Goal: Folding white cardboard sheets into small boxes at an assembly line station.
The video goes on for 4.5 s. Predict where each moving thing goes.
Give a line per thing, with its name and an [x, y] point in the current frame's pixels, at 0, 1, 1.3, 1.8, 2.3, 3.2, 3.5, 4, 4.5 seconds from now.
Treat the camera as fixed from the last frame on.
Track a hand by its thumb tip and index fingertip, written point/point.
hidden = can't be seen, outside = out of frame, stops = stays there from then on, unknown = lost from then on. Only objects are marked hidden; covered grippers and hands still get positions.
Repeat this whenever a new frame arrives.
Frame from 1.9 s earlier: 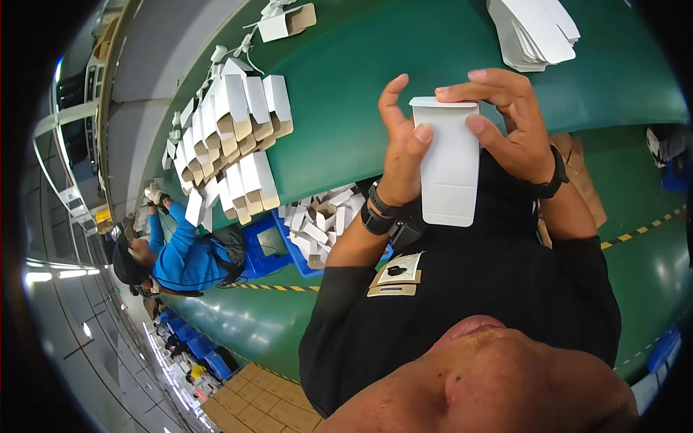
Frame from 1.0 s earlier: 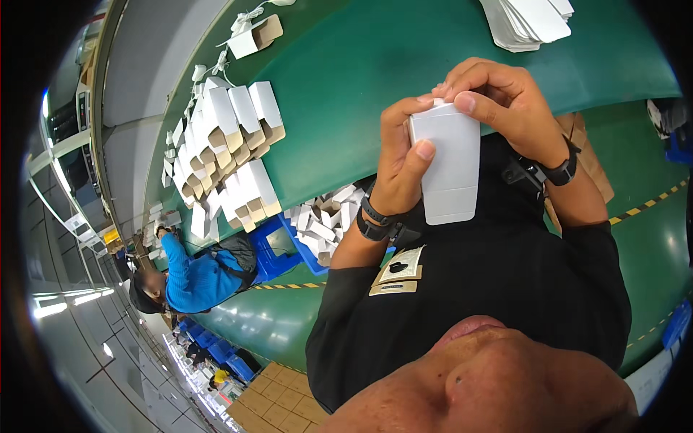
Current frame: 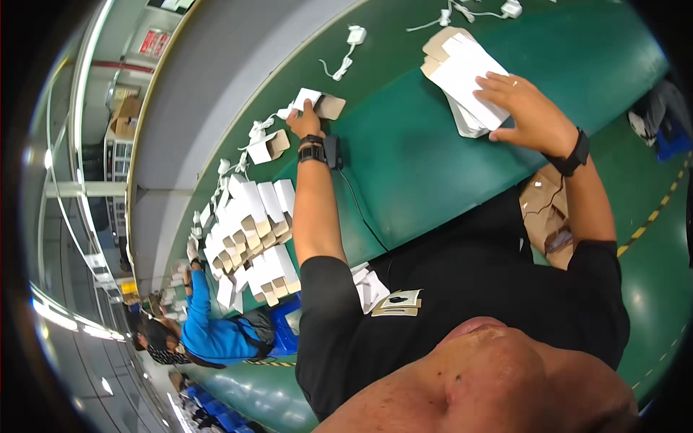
white cardboard box: [317, 105] [282, 133] stops
white cardboard box: [466, 71] [405, 227] [397, 231] [402, 246] [409, 243] [330, 134] [300, 116] stops
white cardboard box: hidden hidden hidden hidden hidden [466, 74] [469, 75] [472, 70] [389, 192]
left hand: [312, 99]/[297, 111] [395, 241]/[431, 182] [398, 232]/[376, 172] [402, 221]/[376, 179] [429, 237]/[400, 193] [311, 129]/[315, 126] [313, 124]/[311, 123] [440, 182]/[451, 170] [364, 202]/[398, 152]
right hand: [496, 130]/[482, 93] [427, 174]/[431, 144] [429, 193]/[425, 168] [428, 204]/[418, 193] [429, 207]/[422, 201] [491, 122]/[476, 91] [501, 124]/[486, 93] [510, 105]/[502, 92] [433, 239]/[422, 230]

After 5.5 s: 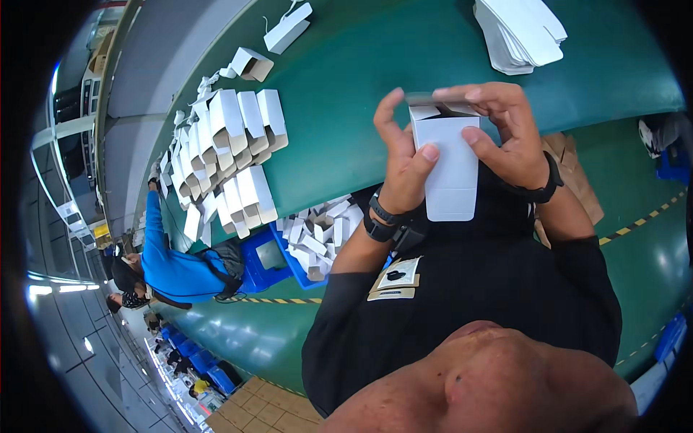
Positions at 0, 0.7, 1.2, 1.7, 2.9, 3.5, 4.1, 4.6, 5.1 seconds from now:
white cardboard box: [447, 158] [467, 135] [365, 33] [273, 19] stops
white cardboard box: hidden hidden [516, 12] [518, 14] [468, 121] [466, 134] [461, 118] [444, 96] [380, 60]
left hand: [438, 145]/[398, 89] [449, 156]/[434, 104] [332, 36]/[323, 36] [335, 34]/[330, 29] [452, 177]/[469, 94] [450, 123]/[423, 74] [460, 142]/[427, 74] [455, 129]/[439, 81] [356, 48]/[353, 41]
right hand: [467, 131]/[465, 87] [470, 128]/[462, 119] [531, 63]/[521, 23] [547, 63]/[536, 37] [488, 101]/[496, 86] [483, 110]/[470, 92] [478, 96]/[469, 89] [472, 91]/[466, 88] [485, 68]/[471, 31]

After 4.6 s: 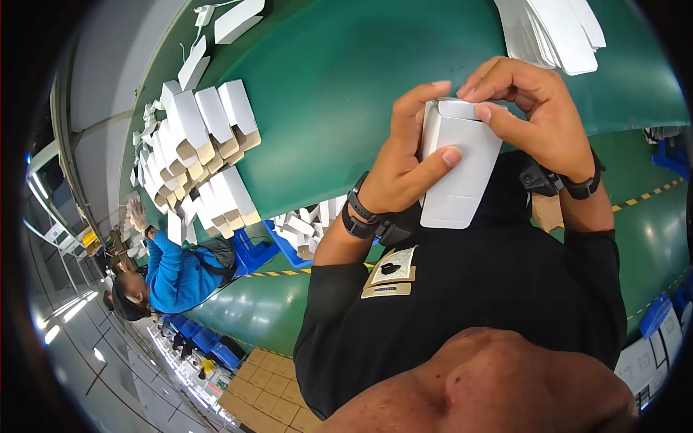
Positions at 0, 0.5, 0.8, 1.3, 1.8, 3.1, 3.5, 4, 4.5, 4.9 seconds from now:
white cardboard box: [459, 160] [364, 57] outside [224, 1] stops
white cardboard box: hidden outside outside outside [479, 147] [460, 158] [458, 163] [361, 3] outside outside
left hand: [458, 152]/[440, 85] [330, 30]/[325, 19] [247, 9]/[247, 9] [394, 56]/[431, 20] [467, 203]/[481, 111] [461, 171]/[434, 88] [455, 162]/[438, 90] outside outside [455, 61]/[468, 53]
right hand: [484, 108]/[476, 100] [504, 75]/[494, 24] [560, 74]/[555, 16] [575, 77]/[584, 63] [532, 151]/[538, 116] [491, 129]/[477, 113] [490, 130]/[479, 116] [577, 68]/[590, 22] [586, 79]/[586, 46] [589, 65]/[583, 34]

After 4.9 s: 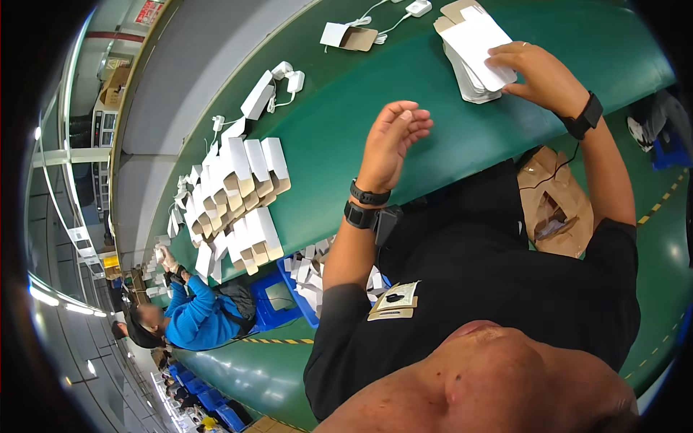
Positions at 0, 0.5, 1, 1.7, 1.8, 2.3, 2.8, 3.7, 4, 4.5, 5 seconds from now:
white cardboard box: [475, 43] [479, 34] [406, 156] [410, 177] [406, 174] [384, 177] [410, 178] [324, 51] [273, 83] stops
white cardboard box: hidden hidden hidden hidden hidden hidden hidden [475, 46] [479, 46] [477, 35] [409, 122]
left hand: [406, 114]/[416, 107] [431, 120]/[446, 114] [395, 178]/[435, 118] [438, 165]/[408, 110] [437, 155]/[399, 103] [416, 166]/[381, 122] [428, 188]/[401, 139] [332, 65]/[319, 73] [408, 97]/[421, 92] [431, 124]/[448, 121] [363, 134]/[427, 90]
right hand: [510, 83]/[495, 61] [509, 65]/[496, 50] [454, 131]/[452, 114] [484, 124]/[474, 102] [466, 111]/[457, 86] [432, 143]/[412, 124] [428, 148]/[417, 145] [507, 97]/[490, 63] [509, 88]/[495, 58] [506, 73]/[498, 57] [450, 194]/[438, 168]

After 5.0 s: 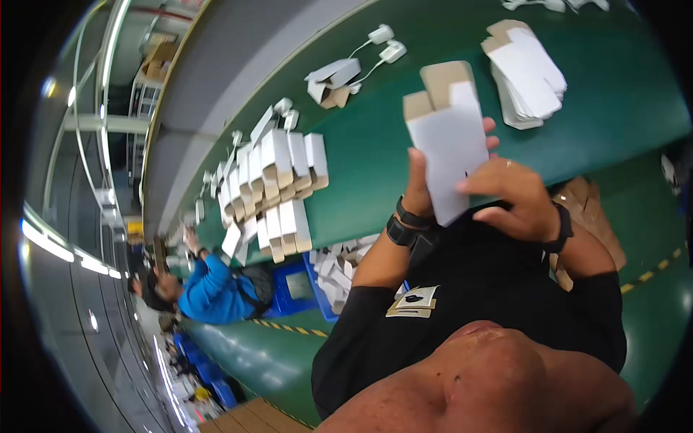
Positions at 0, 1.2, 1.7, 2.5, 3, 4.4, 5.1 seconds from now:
white cardboard box: [448, 141] [439, 185] [463, 182] [441, 119] [356, 74] stops
white cardboard box: hidden hidden hidden hidden [531, 66] [449, 193] [441, 198]
left hand: [405, 148]/[469, 111] [461, 187]/[428, 136] [467, 199]/[448, 149] [418, 98]/[422, 90] [378, 68]/[369, 71] [441, 185]/[436, 146] [448, 201]/[438, 152]
right hand: [477, 214]/[470, 189] [465, 167]/[457, 154] [471, 159]/[465, 154] [518, 124]/[512, 93] [551, 114]/[544, 86] [479, 148]/[465, 138] [456, 168]/[449, 162]

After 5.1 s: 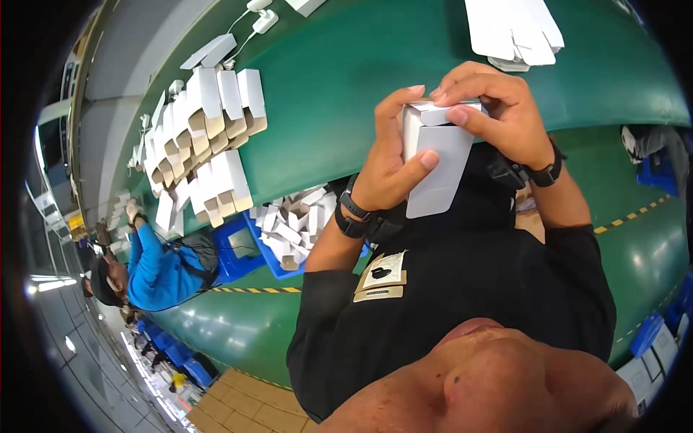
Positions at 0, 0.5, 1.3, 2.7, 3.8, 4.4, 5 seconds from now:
white cardboard box: [439, 157] [422, 114] outside stops
white cardboard box: hidden hidden [500, 23] [466, 127] [336, 0] outside outside
left hand: [438, 156]/[421, 91] [398, 78]/[391, 57] [371, 9]/[442, 11] [458, 128]/[419, 58] outside outside outside
right hand: [455, 115]/[444, 106] [463, 100]/[452, 57] [514, 82]/[509, 63] [479, 94]/[470, 84] [549, 50]/[549, 31] [545, 17]/outside [547, 37]/[554, 12]

